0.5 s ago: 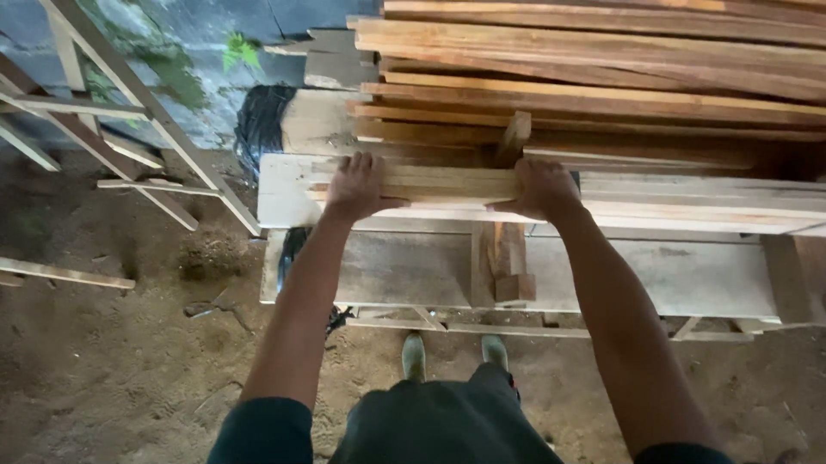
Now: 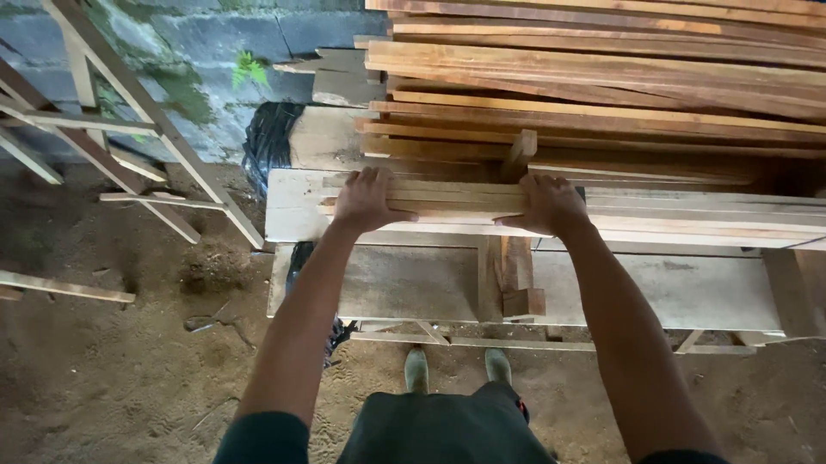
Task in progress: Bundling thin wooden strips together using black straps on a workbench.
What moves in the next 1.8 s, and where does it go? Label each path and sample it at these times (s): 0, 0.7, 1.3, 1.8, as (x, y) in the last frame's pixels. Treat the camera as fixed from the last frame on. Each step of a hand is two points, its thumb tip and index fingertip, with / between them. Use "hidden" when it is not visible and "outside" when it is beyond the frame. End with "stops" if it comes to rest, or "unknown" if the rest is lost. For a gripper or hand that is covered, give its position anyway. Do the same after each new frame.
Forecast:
left hand: (413, 223)/(388, 177) (312, 176)/(327, 170) (311, 205)/(316, 197) (312, 215)/(333, 202)
right hand: (500, 226)/(526, 188) (431, 221)/(460, 181) (443, 224)/(448, 177) (438, 229)/(443, 183)

